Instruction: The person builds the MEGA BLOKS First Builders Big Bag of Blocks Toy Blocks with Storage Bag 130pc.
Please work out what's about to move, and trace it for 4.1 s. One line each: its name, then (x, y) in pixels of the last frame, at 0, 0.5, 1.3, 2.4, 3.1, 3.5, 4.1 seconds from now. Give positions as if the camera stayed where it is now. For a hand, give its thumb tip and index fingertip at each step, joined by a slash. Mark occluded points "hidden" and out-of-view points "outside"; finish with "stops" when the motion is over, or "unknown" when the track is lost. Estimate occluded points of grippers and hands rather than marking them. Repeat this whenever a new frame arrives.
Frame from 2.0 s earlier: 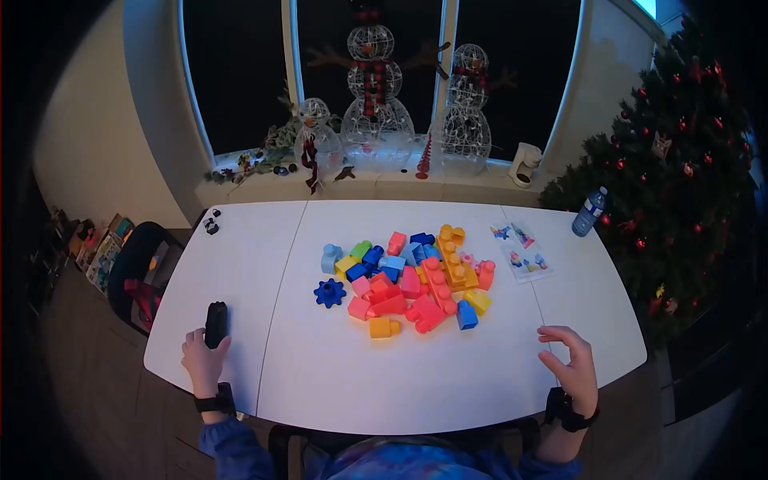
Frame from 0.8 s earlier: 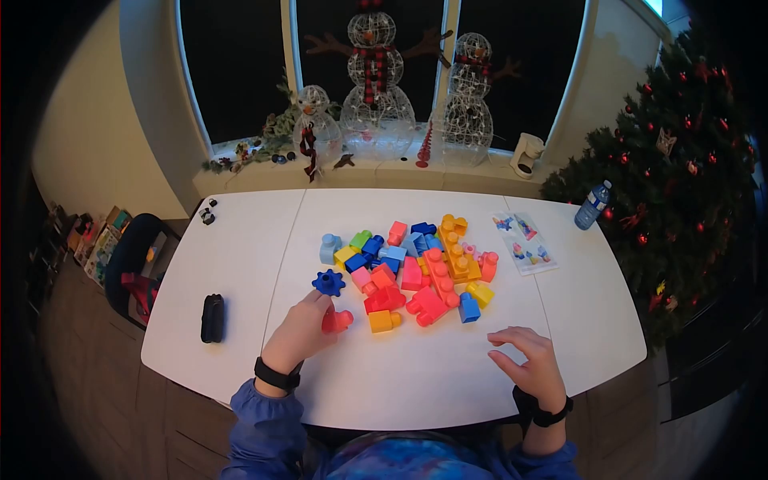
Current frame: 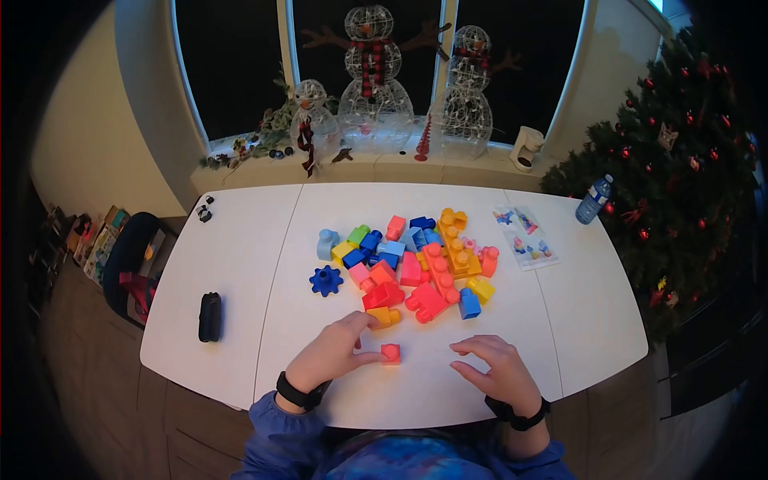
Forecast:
small coral pink single-stud block: (360, 275) (363, 281) (415, 339) (406, 347) stops
small coral pink single-stud block: (382, 272) (382, 272) (382, 272) (382, 272) (371, 281) (377, 265) (427, 343)
left hand: (377, 351)/(376, 328) (357, 286)/(366, 272) (410, 358)/(410, 329) (400, 358)/(397, 340) stops
right hand: (454, 367)/(454, 349) (456, 367)/(457, 349) (420, 355)/(418, 326) (411, 352)/(412, 330) (387, 280)/(379, 273) (395, 272)/(391, 254) (434, 352)/(426, 336)

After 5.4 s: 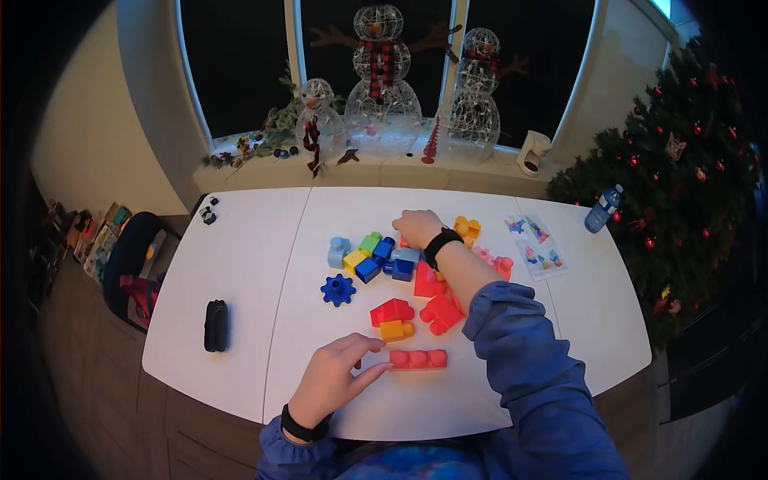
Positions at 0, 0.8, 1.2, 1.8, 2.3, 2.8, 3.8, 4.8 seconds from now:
small coral pink single-stud block: (404, 239) (477, 321) (459, 358) stops
red sloped block: (391, 313) (391, 313) (391, 313) (391, 313) (397, 312) (408, 313) (389, 351) (392, 380)
left hand: (388, 367)/(378, 350) (406, 371)/(400, 344) (404, 372)/(404, 349) (409, 368)/(410, 348) (392, 320)/(382, 301) (406, 327)/(401, 301) (395, 364)/(396, 329) (400, 394)/(410, 343)
right hand: (407, 236)/(400, 230) (478, 337)/(475, 312) (458, 369)/(454, 352) (451, 368)/(449, 349) (461, 359)/(463, 334) (452, 347)/(452, 320) (455, 338)/(462, 325) (455, 330)/(437, 312)

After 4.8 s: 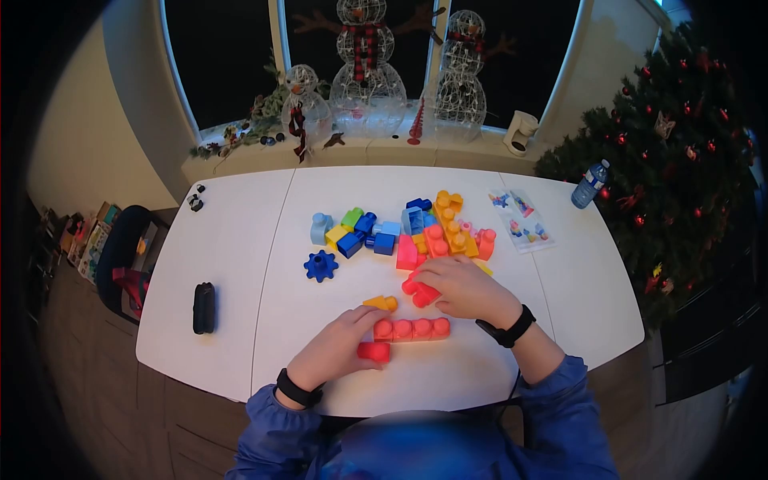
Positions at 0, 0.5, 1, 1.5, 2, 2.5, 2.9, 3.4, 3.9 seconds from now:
red two-stud block: (420, 288) (418, 290) (435, 302) (434, 346) (412, 352) (407, 349) stops
left hand: (382, 366)/(390, 313) (384, 361)/(389, 318) (384, 361)/(389, 319) (384, 361)/(389, 317) (385, 360)/(388, 318) (386, 362)/(388, 317) (397, 366)/(396, 316) (398, 360)/(399, 316) (394, 360)/(389, 310)
right hand: (437, 302)/(418, 283) (429, 304)/(408, 284) (443, 328)/(435, 275) (437, 360)/(440, 331) (408, 365)/(416, 347) (414, 365)/(417, 341) (425, 361)/(425, 312) (423, 362)/(421, 317) (423, 260)/(411, 243)

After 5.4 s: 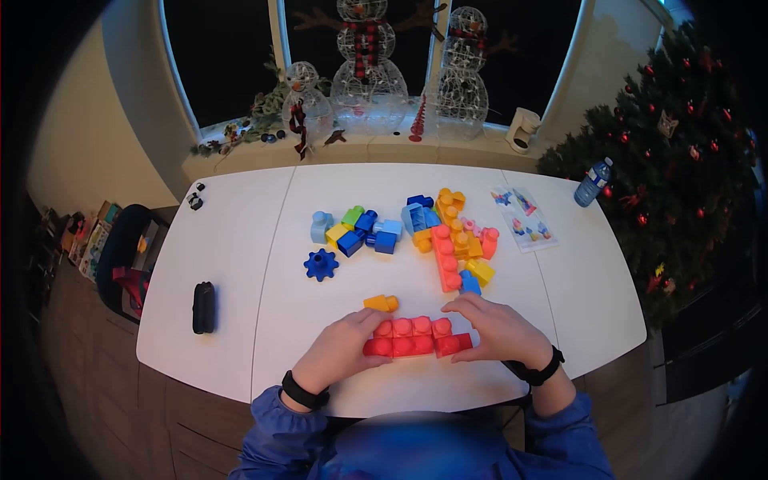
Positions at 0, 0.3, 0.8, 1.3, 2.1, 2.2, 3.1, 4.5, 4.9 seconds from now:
long orange four-stud block: (458, 233) (458, 233) (458, 233) (460, 231) (416, 313) (415, 317) stops
long coral pink four-stud block: (445, 258) (445, 258) (445, 258) (445, 258) (445, 258) (445, 258) (445, 258) (422, 285) (414, 341)
left hand: (387, 359)/(388, 319) (387, 358)/(391, 318) (390, 357)/(392, 317) (399, 353)/(390, 308) (386, 325)/(383, 292) (385, 329)/(384, 300) (382, 334)/(382, 318) (373, 328)/(364, 285) (371, 352)/(375, 331)
right hand: (454, 356)/(449, 313) (442, 359)/(428, 318) (433, 359)/(427, 318) (465, 246)/(470, 231) (459, 325)/(447, 305) (456, 328)/(444, 310) (449, 331)/(435, 315) (459, 307)/(460, 289) (453, 348)/(447, 334)

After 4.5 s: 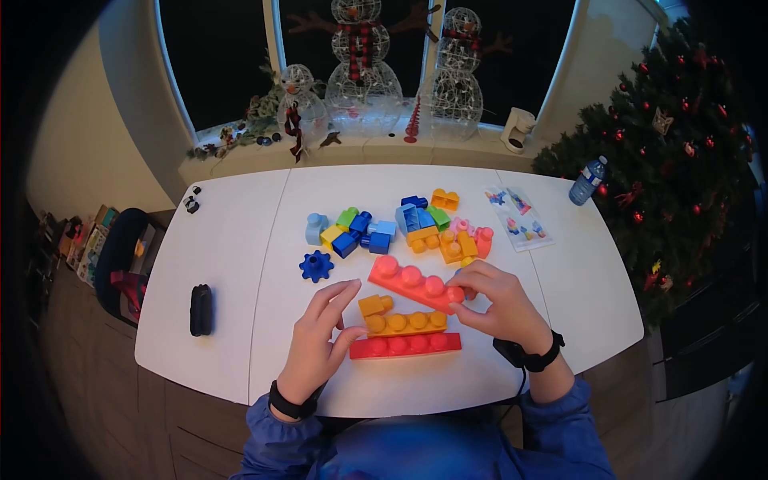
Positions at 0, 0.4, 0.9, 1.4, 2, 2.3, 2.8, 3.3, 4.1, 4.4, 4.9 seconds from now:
long coral pink four-stud block: (415, 284) (409, 341) stops
small orange single-stud block: (376, 305) (376, 305) (376, 305) (376, 305) (376, 305) (376, 305) (367, 288) (378, 314) stops
left hand: (367, 328)/(358, 285) (366, 352)/(369, 331) (369, 354)/(372, 344) (371, 356)/(368, 346) (377, 345)/(372, 309) (363, 313)/(368, 290) (365, 310)/(358, 285) (373, 335)/(365, 304) (371, 325)/(375, 303) (386, 353)/(380, 302) (382, 354)/(381, 308)
right hand: (452, 306)/(453, 288) (448, 347)/(441, 333) (446, 352)/(447, 340) (445, 353)/(445, 340) (434, 351)/(427, 313) (434, 350)/(427, 313) (432, 351)/(426, 312) (433, 350)/(425, 313) (433, 350)/(425, 313) (436, 339)/(430, 296) (454, 260)/(443, 237)

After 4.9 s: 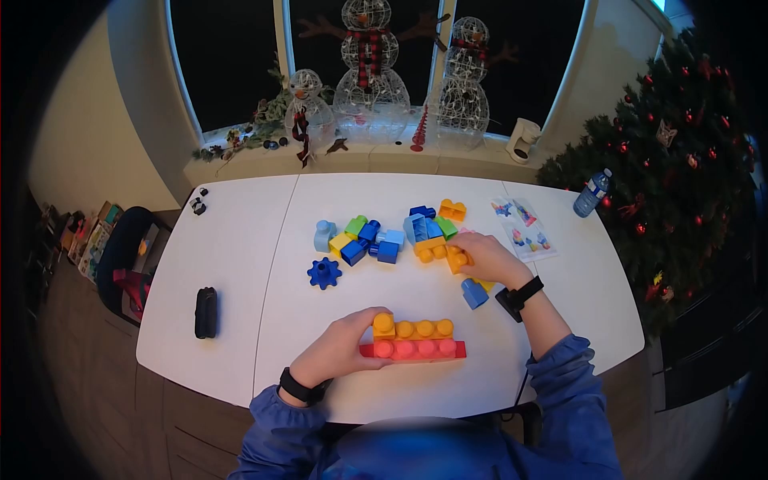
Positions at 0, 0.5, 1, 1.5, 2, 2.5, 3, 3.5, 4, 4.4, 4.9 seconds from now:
orange two-stud block: (457, 258) (415, 326) (405, 337) stops
orange two-stud block: (431, 250) (431, 250) (431, 250) (426, 252) (425, 258) (431, 307) (432, 330) (426, 336) stops
right hand: (461, 270)/(450, 248) (418, 350)/(409, 302) (407, 360)/(402, 324) (431, 267)/(427, 249) (431, 261)/(423, 256) (430, 307)/(425, 287) (438, 319)/(428, 303) (425, 347)/(420, 313) (427, 359)/(421, 317) (464, 265)/(473, 246) (469, 264)/(471, 244)

